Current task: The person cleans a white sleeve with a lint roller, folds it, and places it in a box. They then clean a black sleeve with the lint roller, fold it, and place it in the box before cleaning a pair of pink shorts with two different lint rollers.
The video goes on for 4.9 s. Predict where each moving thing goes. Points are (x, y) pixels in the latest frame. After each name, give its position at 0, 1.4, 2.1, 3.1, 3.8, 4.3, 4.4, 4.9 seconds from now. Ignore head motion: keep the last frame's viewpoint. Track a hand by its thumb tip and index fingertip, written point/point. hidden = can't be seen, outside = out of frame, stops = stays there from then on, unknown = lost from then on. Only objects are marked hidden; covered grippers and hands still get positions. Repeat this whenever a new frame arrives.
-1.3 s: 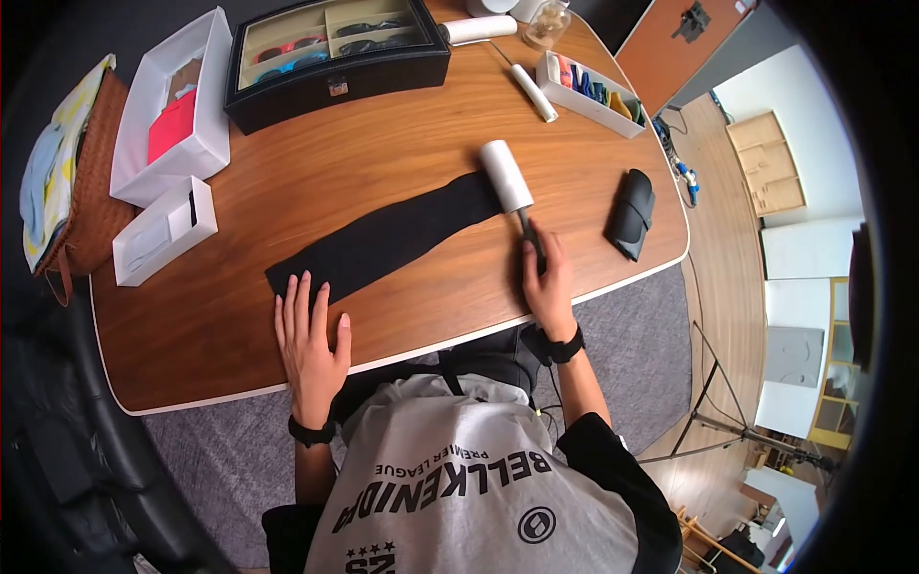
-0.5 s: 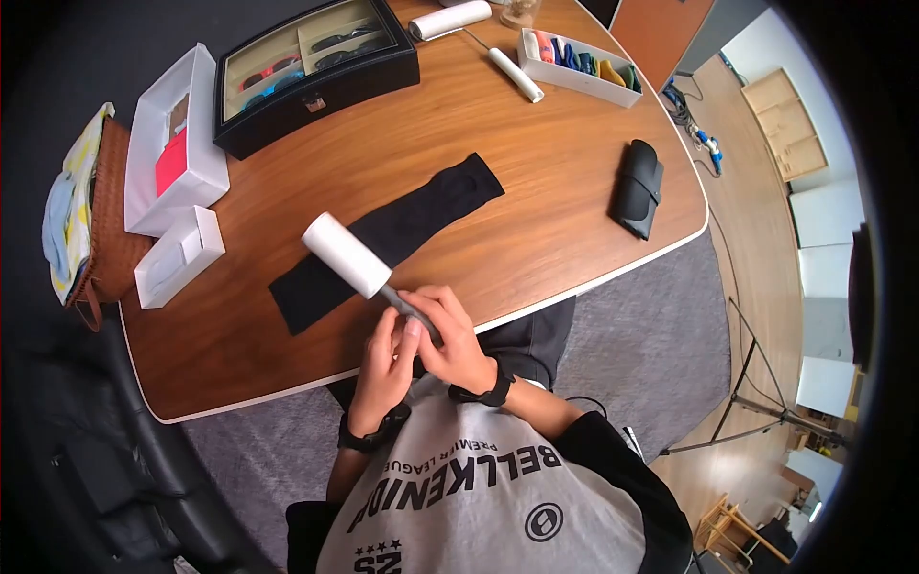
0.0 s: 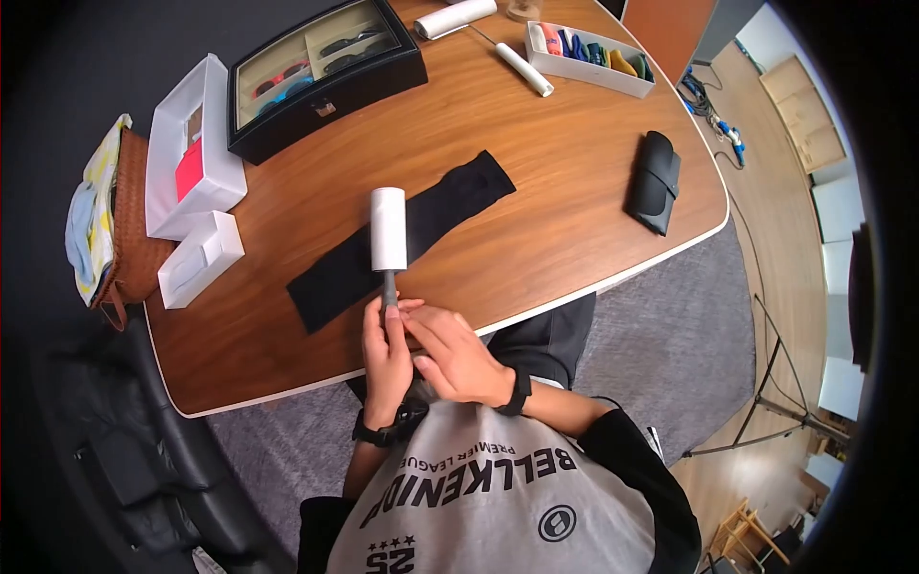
lint roller with gray handle: (389, 255) (345, 299) (342, 311) (300, 347) (324, 324) (373, 304) (393, 303) (369, 312)
black arm sleeve: (411, 230) (424, 252) (450, 258) (443, 280) (425, 281) (391, 280) stops
left hand: (390, 307)/(398, 294) (352, 351)/(345, 336) (352, 367)/(339, 349) (320, 393)/(305, 378) (330, 375)/(316, 358) (371, 360)/(357, 338) (387, 360)/(373, 338) (374, 366)/(360, 349)
right hand: (419, 356)/(407, 315) (476, 271)/(484, 230) (514, 297)/(526, 259) (506, 286)/(515, 248) (441, 334)/(439, 293) (458, 288)/(459, 248) (481, 269)/(486, 231) (491, 256)/(504, 217)

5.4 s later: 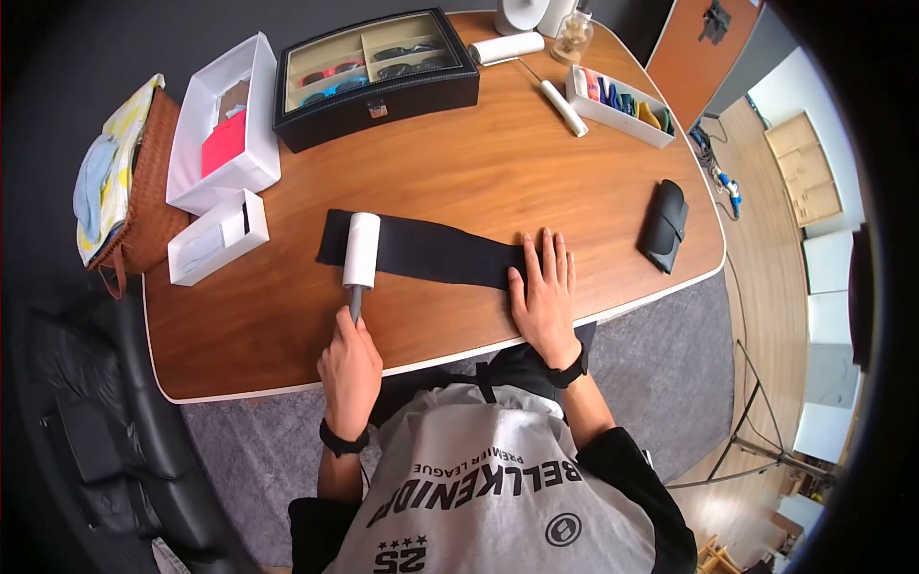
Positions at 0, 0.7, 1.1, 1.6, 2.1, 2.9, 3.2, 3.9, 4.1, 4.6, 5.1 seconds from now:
lint roller with gray handle: (359, 271) (414, 283) (293, 272) (276, 283) (273, 284) (276, 285) (277, 284) (278, 285) (278, 283) (280, 284) (280, 291)
left hand: (361, 323)/(350, 314) (408, 337)/(393, 320) (305, 318)/(295, 308) (292, 329)/(282, 316) (292, 329)/(279, 318) (292, 329)/(281, 317) (292, 328)/(282, 316) (294, 327)/(284, 316) (294, 327)/(283, 317) (296, 329)/(284, 318) (302, 337)/(290, 322)

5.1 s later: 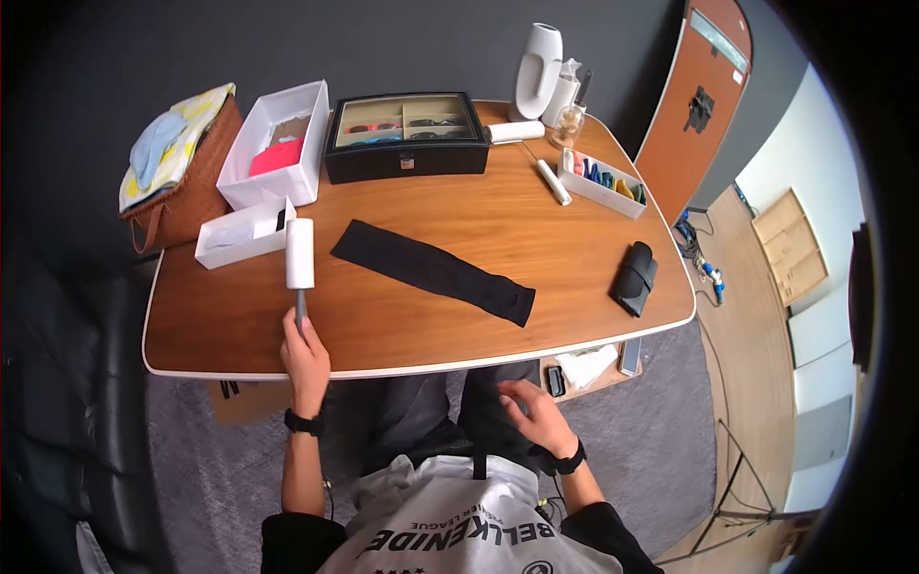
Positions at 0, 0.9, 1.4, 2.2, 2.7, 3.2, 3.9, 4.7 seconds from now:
lint roller with gray handle: (300, 276) (621, 295) (620, 279) (590, 284) (524, 250) (548, 239) (513, 242) (466, 237)
black arm sleeve: (432, 271) (433, 279) (434, 308) (447, 244) stops
left hand: (307, 320)/(300, 307) (522, 349)/(517, 302) (513, 345)/(518, 331) (339, 241)/(334, 234) (411, 264)/(407, 228) (444, 272)/(442, 235) (426, 271)/(422, 236) (423, 283)/(410, 244)
right hand: (506, 401)/(502, 387) (591, 330)/(576, 326) (607, 321)/(592, 315) (577, 317)/(562, 312) (519, 303)/(528, 282) (543, 298)/(547, 267) (518, 307)/(527, 279) (478, 303)/(483, 275)

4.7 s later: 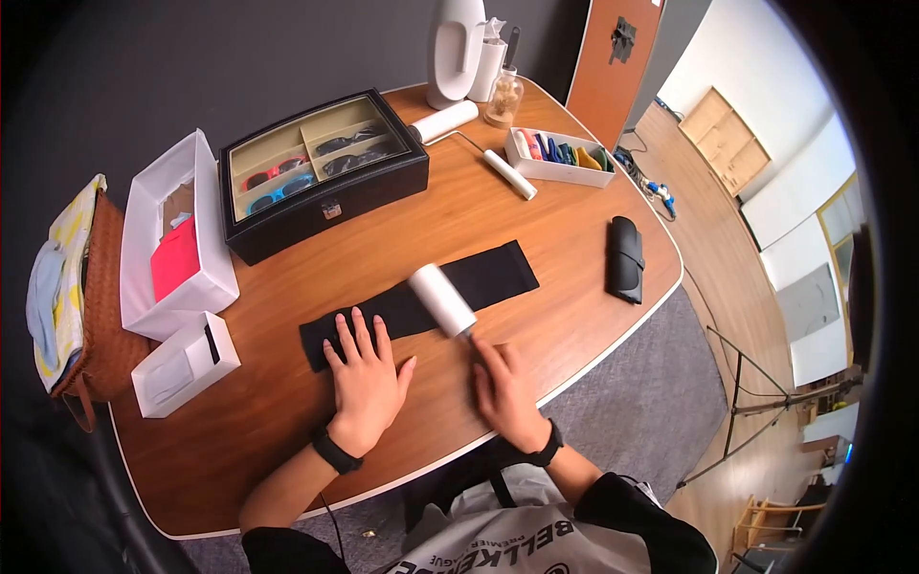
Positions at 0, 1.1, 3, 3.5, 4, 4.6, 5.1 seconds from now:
lint roller with gray handle: (458, 320) (538, 279) (480, 314) stops
right hand: (482, 368)/(479, 336) (546, 326)/(547, 297) (689, 514)/(609, 539) (617, 479)/(614, 472) (626, 468)/(616, 469) (616, 479)/(599, 480) (522, 347)/(526, 307)

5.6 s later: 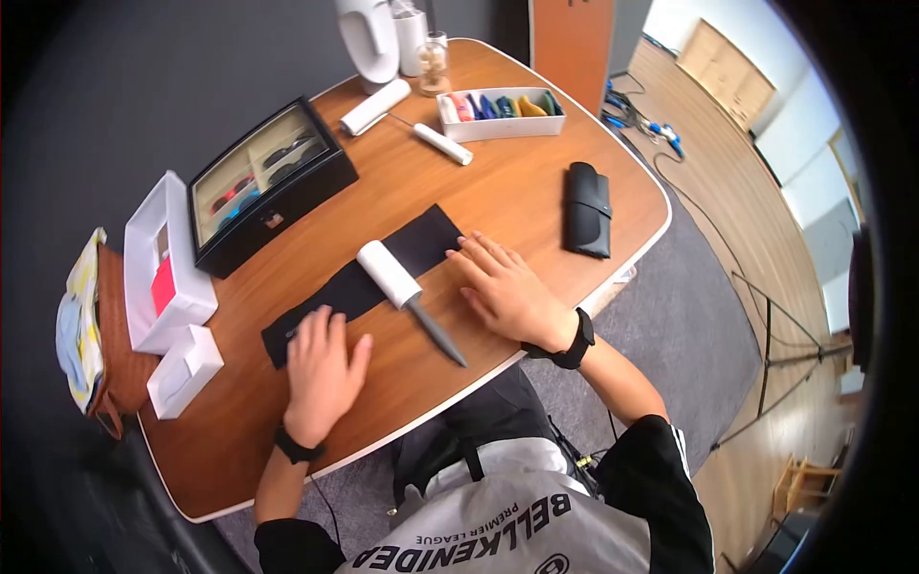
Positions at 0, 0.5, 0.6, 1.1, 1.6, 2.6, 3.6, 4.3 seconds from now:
lint roller with gray handle: (406, 294) (400, 295) (396, 296) (264, 341) (285, 362) (279, 370) (256, 397) (269, 386)
left hand: (365, 342)/(336, 319) (419, 321)/(401, 338) (404, 326)/(389, 344) (282, 365)/(281, 390) (303, 386)/(304, 410) (292, 394)/(296, 419) (274, 416)/(282, 440) (286, 407)/(291, 431)

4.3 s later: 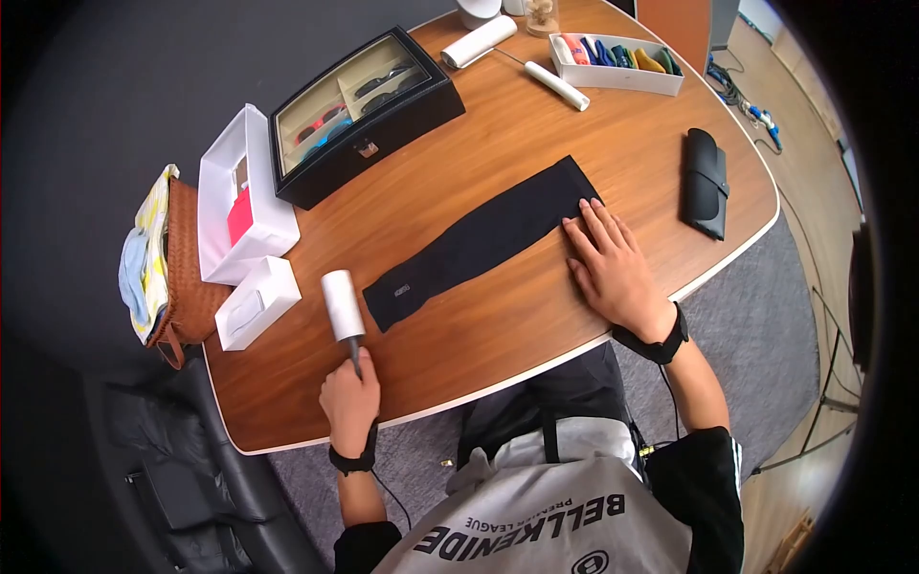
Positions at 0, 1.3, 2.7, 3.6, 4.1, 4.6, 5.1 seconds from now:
lint roller with gray handle: (349, 326) (371, 327) (352, 326) (481, 279) (467, 293) (624, 195) (497, 284)
left hand: (364, 350)/(365, 375) (384, 354)/(381, 380) (367, 356)/(377, 384) (434, 342)/(423, 319) (436, 343)/(410, 309) (434, 347)/(407, 313) (428, 351)/(402, 318)
right hand: (579, 260)/(571, 220) (577, 261)/(571, 220) (569, 270)/(565, 229) (511, 342)/(519, 332) (508, 342)/(517, 328) (637, 252)/(646, 246) (543, 330)/(553, 314)

